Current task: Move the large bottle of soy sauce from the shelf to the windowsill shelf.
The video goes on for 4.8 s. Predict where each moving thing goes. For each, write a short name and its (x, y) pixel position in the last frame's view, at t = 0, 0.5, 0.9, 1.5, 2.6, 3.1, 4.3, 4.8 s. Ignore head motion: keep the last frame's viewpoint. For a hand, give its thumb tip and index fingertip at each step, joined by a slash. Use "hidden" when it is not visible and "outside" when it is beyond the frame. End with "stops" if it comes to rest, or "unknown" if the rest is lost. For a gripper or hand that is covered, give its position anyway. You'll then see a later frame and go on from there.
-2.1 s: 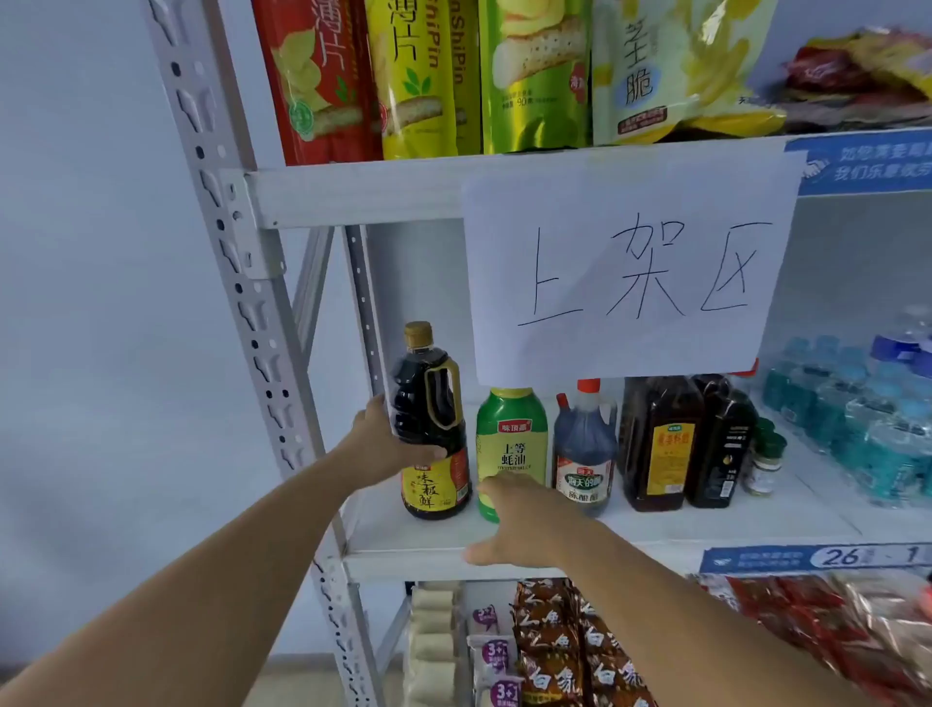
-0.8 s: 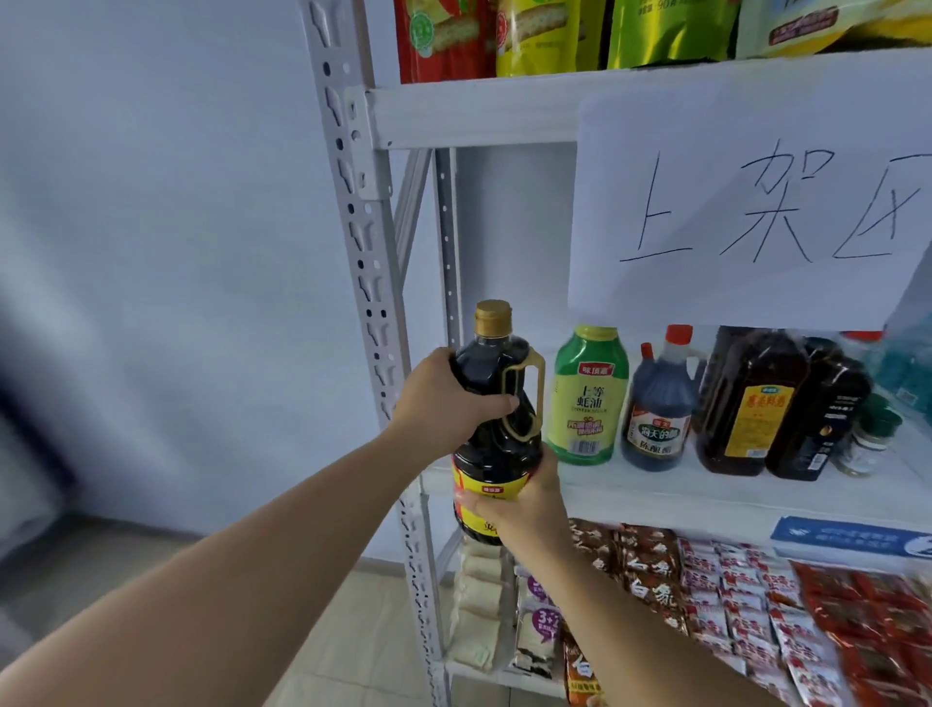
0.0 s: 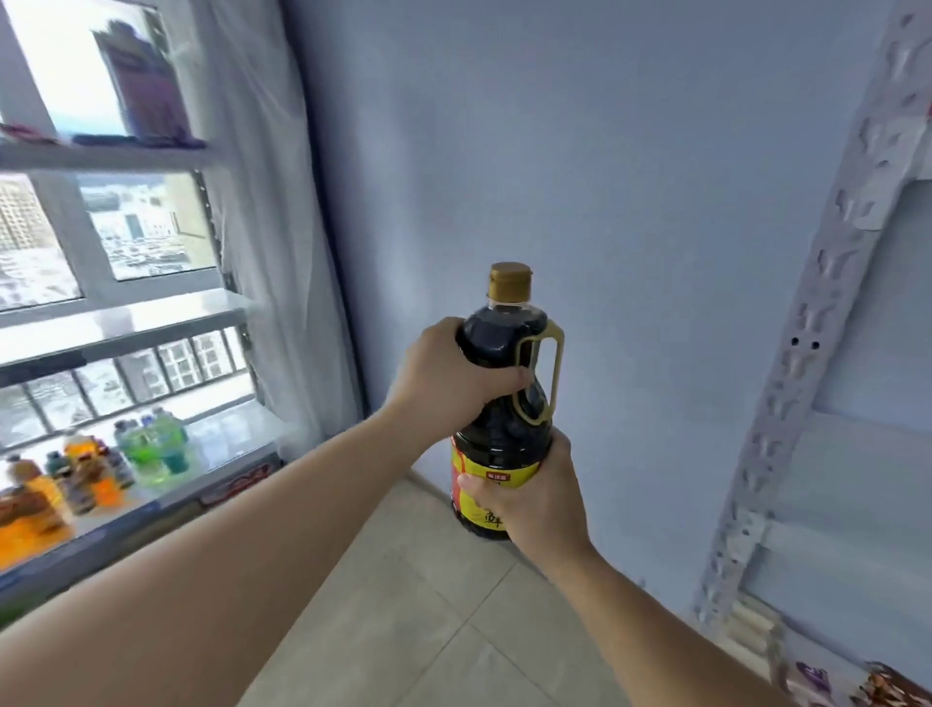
large dark soy sauce bottle with yellow label: (502, 407) (246, 397) (153, 386) (45, 354) outside outside stops
left hand: (528, 373)/(494, 345) (214, 350)/(182, 337) (131, 328)/(107, 321) (25, 294)/outside outside outside (29, 344)/(29, 344) (134, 411)/(137, 414)
right hand: (456, 485)/(517, 420) (177, 460)/(237, 402) (102, 417)/(154, 378) (14, 370)/(51, 340) outside outside (86, 359)/(99, 358) (169, 418)/(195, 412)

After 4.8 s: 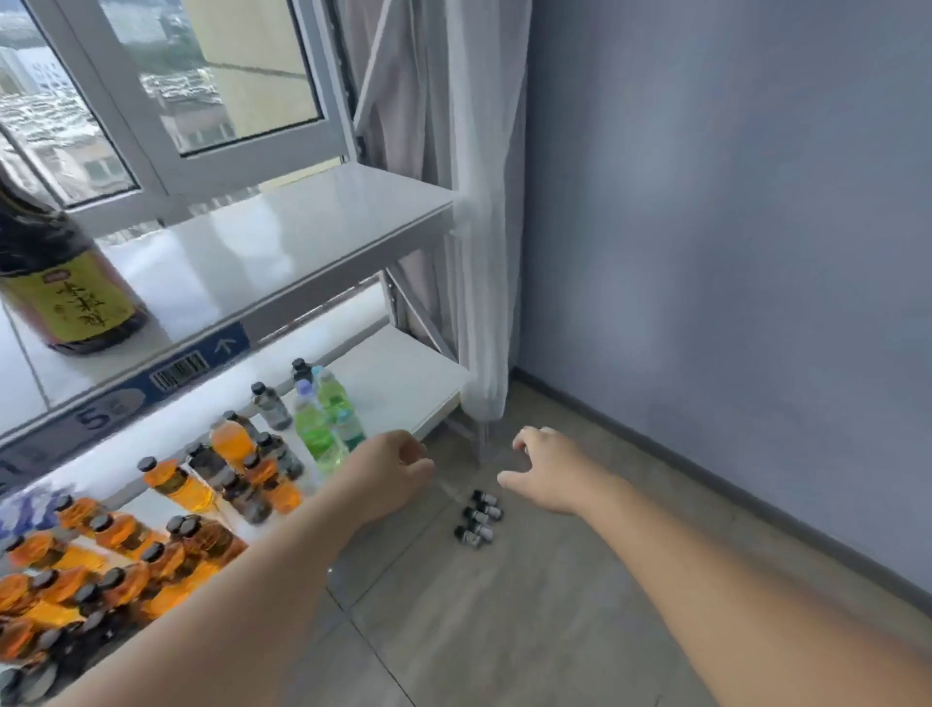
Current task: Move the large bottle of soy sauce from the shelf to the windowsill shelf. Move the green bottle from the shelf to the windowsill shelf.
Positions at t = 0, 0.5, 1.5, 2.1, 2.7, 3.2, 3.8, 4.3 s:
left hand: (430, 460)/(423, 455) (765, 562)/(741, 544) outside outside outside unknown
right hand: (502, 472)/(516, 444) (916, 639)/(930, 604) outside outside unknown

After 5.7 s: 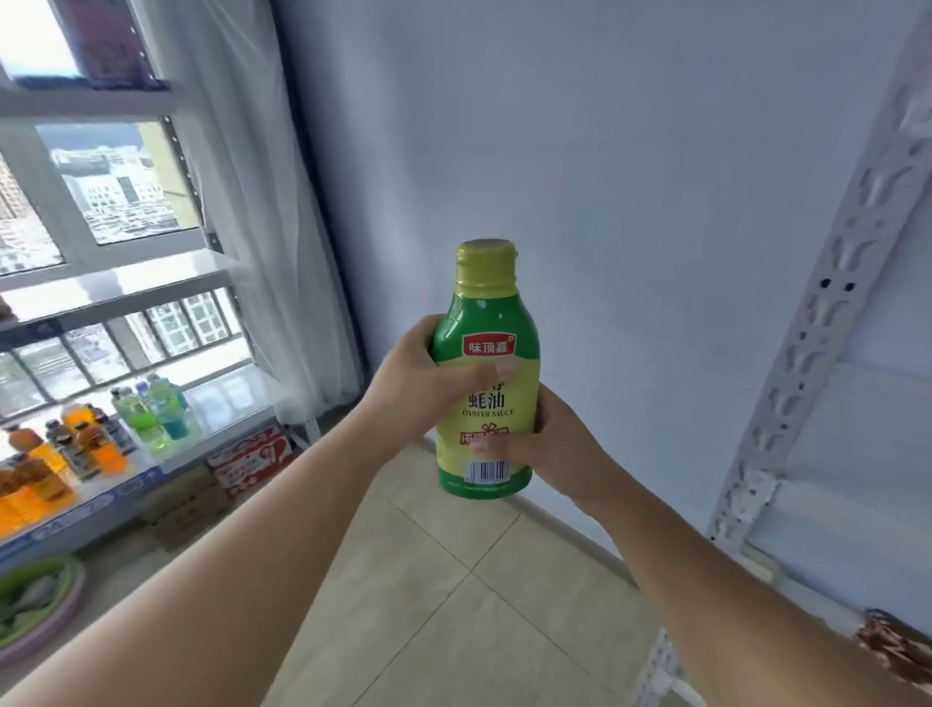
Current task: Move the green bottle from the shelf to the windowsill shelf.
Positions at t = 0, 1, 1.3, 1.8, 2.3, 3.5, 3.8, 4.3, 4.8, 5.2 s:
green oyster sauce bottle: (486, 379) (177, 312) (131, 298) (47, 272) (15, 254) (5, 256) (3, 257) (4, 261) (4, 261) hidden
left hand: (512, 368)/(482, 334) (185, 294)/(151, 277) (137, 281)/(104, 270) (55, 266)/(26, 249) (21, 243)/outside (8, 250)/outside (5, 263)/outside (58, 290)/(56, 287) (130, 353)/(135, 353) (222, 389)/(230, 390)
right hand: (473, 446)/(482, 396) (183, 356)/(192, 330) (142, 341)/(147, 317) (53, 308)/(63, 290) (24, 285)/(32, 271) (16, 287)/(22, 272) (23, 290)/(37, 279) (92, 294)/(97, 292) (158, 345)/(172, 345) (255, 384)/(272, 384)

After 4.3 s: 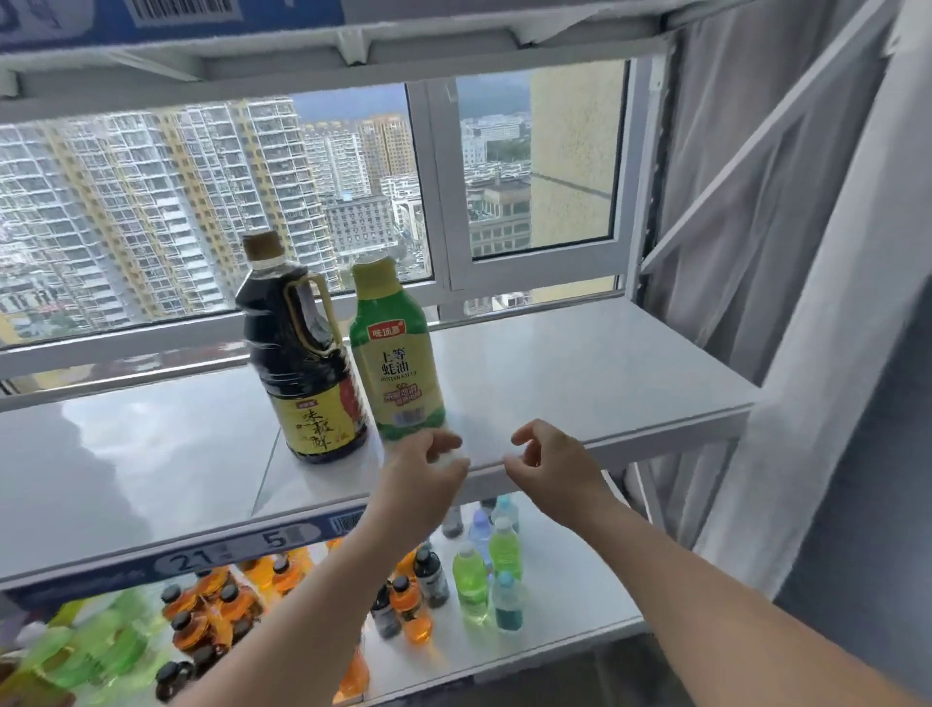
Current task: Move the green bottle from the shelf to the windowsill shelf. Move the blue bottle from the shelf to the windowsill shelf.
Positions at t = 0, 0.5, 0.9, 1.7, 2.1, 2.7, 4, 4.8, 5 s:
left hand: (463, 454)/(458, 437) outside outside unknown
right hand: (508, 459)/(515, 446) outside outside unknown

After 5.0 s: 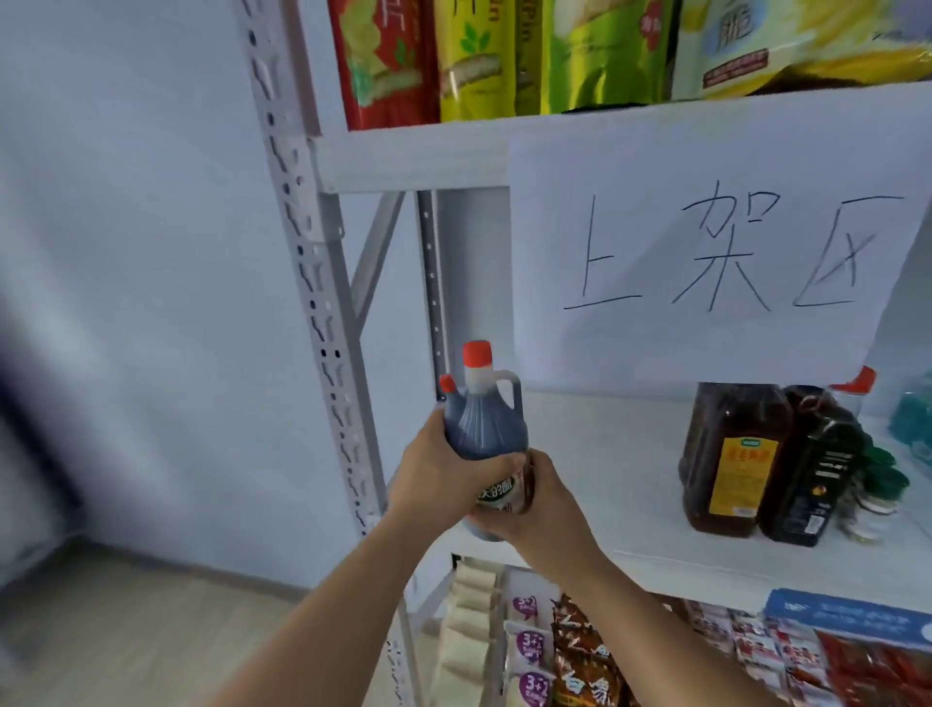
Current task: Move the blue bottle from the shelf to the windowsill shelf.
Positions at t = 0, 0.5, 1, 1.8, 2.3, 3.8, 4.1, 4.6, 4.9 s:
blue jug-shaped bottle with red cap: (486, 445) (116, 497) outside outside outside outside outside outside outside
left hand: (519, 459)/(474, 429) (142, 504)/(97, 478) outside outside outside outside outside outside outside
right hand: (467, 511)/(501, 458) (84, 588)/(144, 513) outside outside outside outside outside outside outside

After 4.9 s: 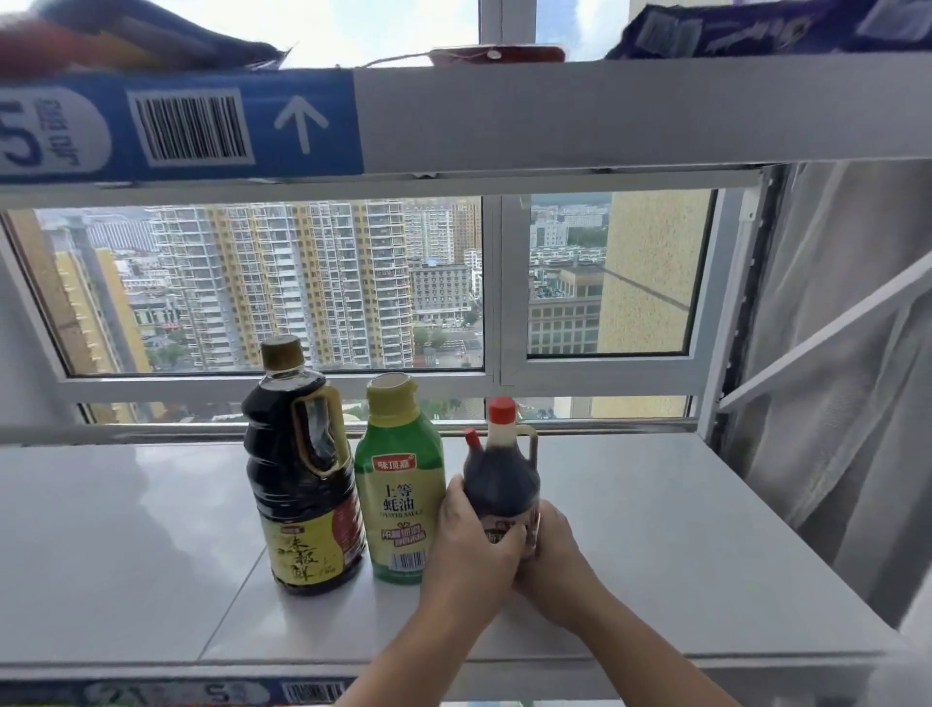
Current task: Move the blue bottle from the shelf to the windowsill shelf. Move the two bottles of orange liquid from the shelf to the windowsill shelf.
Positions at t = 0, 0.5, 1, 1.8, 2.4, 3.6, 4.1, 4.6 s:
left hand: (528, 521)/(477, 471) (536, 629)/(519, 593) outside outside unknown
right hand: (495, 555)/(495, 533) (560, 617)/(571, 584) outside unknown

